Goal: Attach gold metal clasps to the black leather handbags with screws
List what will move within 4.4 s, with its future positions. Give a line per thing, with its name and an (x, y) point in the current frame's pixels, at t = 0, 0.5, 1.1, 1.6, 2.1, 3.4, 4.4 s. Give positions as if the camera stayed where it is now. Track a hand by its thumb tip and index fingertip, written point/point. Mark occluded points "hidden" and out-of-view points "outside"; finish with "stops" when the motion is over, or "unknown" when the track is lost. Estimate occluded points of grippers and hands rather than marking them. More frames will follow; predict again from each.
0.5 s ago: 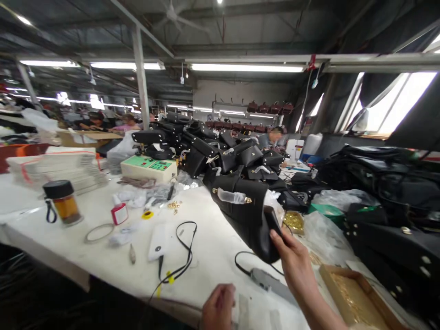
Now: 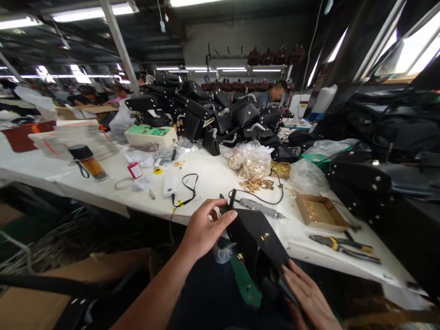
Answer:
black leather handbag: (258, 246) (240, 247) (252, 269) (249, 256) (253, 253) (249, 222) (257, 255)
gold metal clasp frame: hidden hidden hidden hidden hidden (259, 180) (255, 219)
left hand: (234, 211)/(227, 203) (229, 216)/(233, 217) (252, 241)/(259, 242) (244, 233)/(248, 236) (246, 233)/(243, 245) (247, 205)/(247, 212) (250, 230)/(254, 230)
right hand: (291, 300)/(285, 279) (255, 328)/(250, 304) (253, 238)/(250, 237) (250, 240)/(246, 237) (288, 240)/(286, 240) (259, 181)/(259, 184) (262, 211)/(257, 215)

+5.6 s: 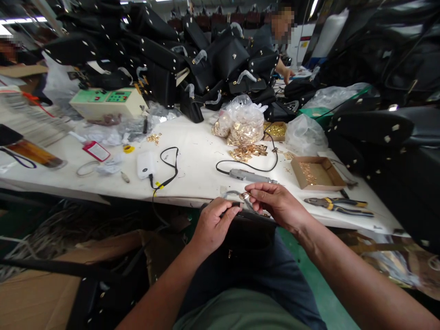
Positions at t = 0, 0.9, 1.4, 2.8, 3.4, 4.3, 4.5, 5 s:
black leather handbag: (244, 237) (240, 234) (240, 244) (239, 252) (241, 240) (243, 236) (242, 243) (246, 235)
gold metal clasp frame: (246, 197) (233, 210) (239, 231) (241, 232) (241, 215) hidden hidden (244, 194)
left hand: (237, 208)/(239, 213) (233, 215)/(234, 217) (233, 233)/(238, 232) (237, 236)/(241, 230) (237, 218)/(241, 217) (241, 190)/(242, 199) (243, 194)/(243, 198) (239, 202)/(244, 201)
right hand: (251, 192)/(246, 190) (239, 212)/(232, 209) (243, 227)/(234, 230) (247, 239)/(238, 232) (248, 221)/(240, 216) (246, 195)/(243, 200) (246, 196)/(242, 201) (247, 192)/(245, 197)

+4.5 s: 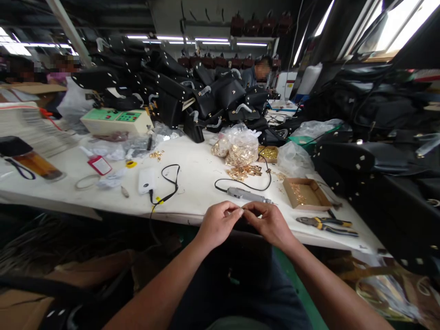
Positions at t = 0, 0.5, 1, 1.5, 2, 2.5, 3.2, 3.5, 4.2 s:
black leather handbag: (241, 257) (244, 249) stops
right hand: (245, 211)/(241, 216) (246, 207)/(243, 212) (246, 213)/(243, 211) stops

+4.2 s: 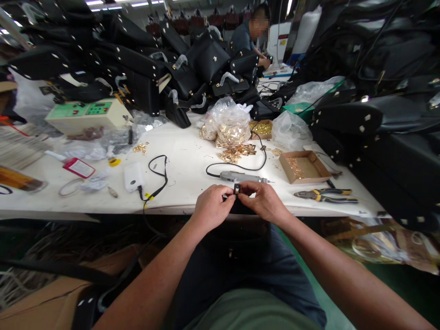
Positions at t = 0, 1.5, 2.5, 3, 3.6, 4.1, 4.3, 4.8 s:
black leather handbag: (239, 234) (236, 248) (234, 258) (236, 268) (231, 307) (235, 261) (234, 250) (236, 241)
gold metal clasp frame: (237, 189) (237, 221) (234, 233) (236, 237) (235, 223) (235, 211) (233, 202) (233, 191)
left hand: (232, 196)/(235, 197) (230, 223)/(238, 222) (231, 244)/(237, 242) (230, 237)/(234, 237) (237, 214)/(233, 221) (240, 204)/(234, 209) (237, 196)/(232, 201) (230, 203)/(234, 197)
right hand: (241, 195)/(236, 196) (244, 221)/(236, 221) (243, 242)/(236, 239) (241, 243)/(239, 242) (235, 229)/(240, 235) (235, 206)/(237, 212) (233, 197)/(236, 203) (234, 190)/(235, 193)

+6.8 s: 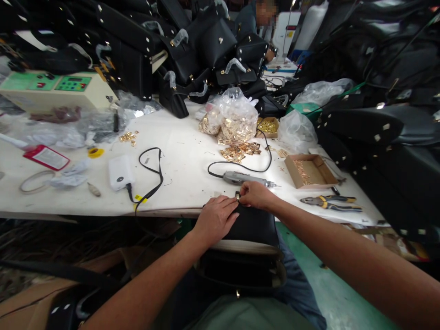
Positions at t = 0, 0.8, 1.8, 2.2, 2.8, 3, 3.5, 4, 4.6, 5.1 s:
black leather handbag: (242, 247) (245, 232) (244, 222) (245, 221) (241, 241) stops
gold clasp backing plate: hidden hidden hidden hidden (251, 192) (241, 197) (238, 195) stops
right hand: (244, 201)/(241, 198) (238, 198)/(238, 193) (277, 145)/(277, 143) (270, 146)/(274, 147) (254, 186)/(248, 186) (243, 193)/(240, 190) (240, 191)/(236, 193) (239, 191)/(236, 191) (241, 195)/(238, 192) (242, 197)/(236, 192)

